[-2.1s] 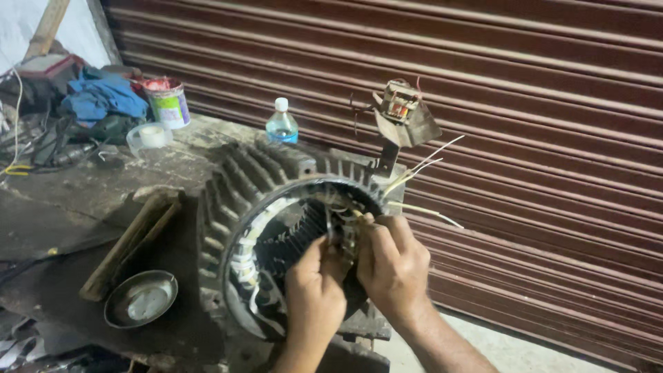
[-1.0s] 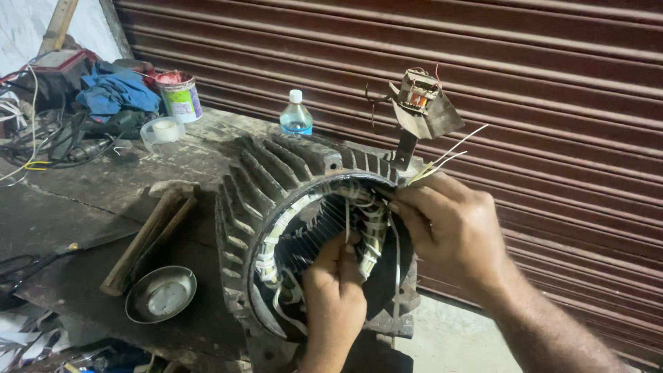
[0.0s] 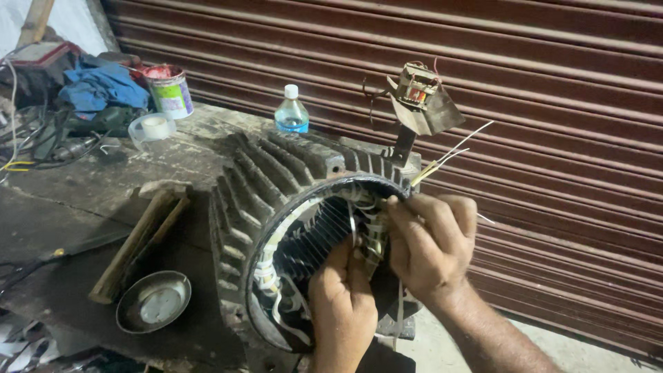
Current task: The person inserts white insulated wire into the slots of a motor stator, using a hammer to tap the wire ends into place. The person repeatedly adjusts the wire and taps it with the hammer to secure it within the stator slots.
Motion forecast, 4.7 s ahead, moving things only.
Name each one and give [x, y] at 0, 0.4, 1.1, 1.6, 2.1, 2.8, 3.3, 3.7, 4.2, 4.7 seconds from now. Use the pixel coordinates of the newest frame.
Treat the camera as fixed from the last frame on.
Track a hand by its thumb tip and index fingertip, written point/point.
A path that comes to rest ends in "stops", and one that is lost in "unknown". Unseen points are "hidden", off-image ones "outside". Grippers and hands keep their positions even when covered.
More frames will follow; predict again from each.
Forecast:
white binding cord: [353, 230] [355, 227] [374, 248] [385, 282] [395, 307] [349, 277] [331, 266] [355, 265] [409, 278] [399, 317]
left hand: [358, 250]/[367, 245] [356, 250]/[359, 239] [382, 266]/[380, 260] [395, 318]/[392, 301] [399, 350]/[413, 336] [358, 308]/[358, 295] [330, 284]/[339, 262] [352, 298]/[367, 279] [411, 283]/[427, 252] [403, 257]/[412, 213]
right hand: [391, 212]/[393, 206] [396, 225]/[396, 209] [417, 235]/[416, 231] [438, 252]/[450, 255] [399, 285]/[399, 262] [381, 255]/[383, 231] [377, 239]/[380, 229] [401, 330]/[397, 312] outside/[390, 344] outside/[365, 363]

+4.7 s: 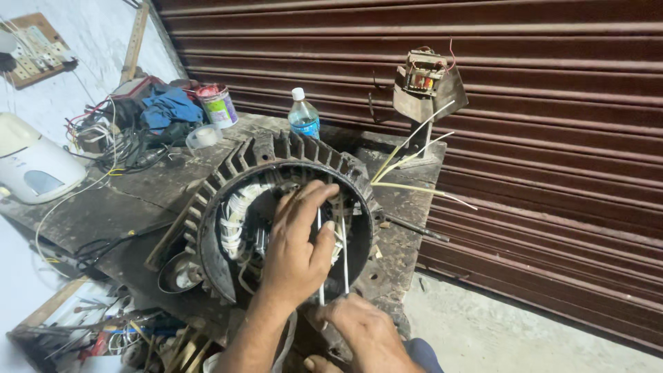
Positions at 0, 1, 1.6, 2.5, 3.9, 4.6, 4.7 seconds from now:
white binding cord: [334, 280] [357, 271] [354, 279] [337, 264] [273, 233] [280, 249] [299, 244]
red-faced hammer with metal handle: [414, 228] [414, 228] [414, 228] [412, 240] [319, 215] [314, 234] [328, 211]
flat wooden stick: hidden hidden [472, 229] [428, 177] hidden hidden hidden
left hand: [328, 226]/[332, 188] [332, 267]/[348, 256] [327, 282]/[343, 277] [308, 287]/[318, 271] [284, 285]/[282, 264] [298, 292]/[298, 276] [327, 285]/[335, 276]
right hand: [317, 359]/[315, 320] [397, 237]/[409, 219] [445, 264]/[444, 267] [444, 276]/[448, 251] [399, 235]/[389, 217] [405, 226]/[391, 212] [414, 218]/[399, 199]

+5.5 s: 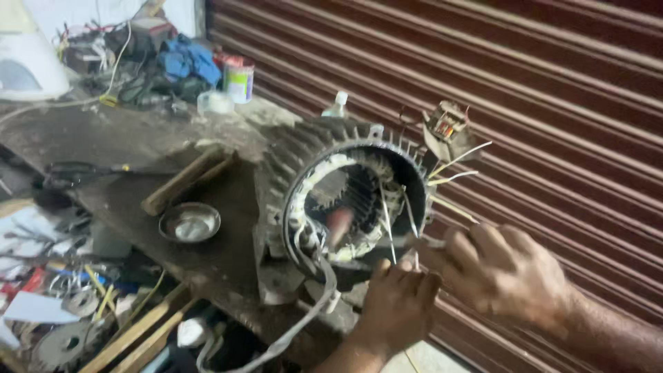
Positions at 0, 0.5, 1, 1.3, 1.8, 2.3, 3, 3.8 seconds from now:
white binding cord: [392, 243] [383, 249] [381, 218] [393, 243] [433, 260] [435, 218] [435, 204] [423, 182]
red-faced hammer with metal handle: [399, 236] [401, 203] [415, 244] [464, 268] [481, 262] stops
left hand: [425, 287]/[435, 273] [416, 295]/[418, 285] [411, 289]/[416, 278] [415, 292]/[425, 280] [458, 322]/[469, 307] [370, 225]/[368, 220] [406, 219]/[396, 230] [393, 213]/[376, 199]
right hand: [447, 242]/[417, 232] [459, 223]/[428, 201] [473, 261]/[470, 241] [472, 297]/[476, 289] [465, 242]/[467, 247] [429, 183]/[422, 187] [432, 168]/[429, 179] [432, 168]/[426, 179]

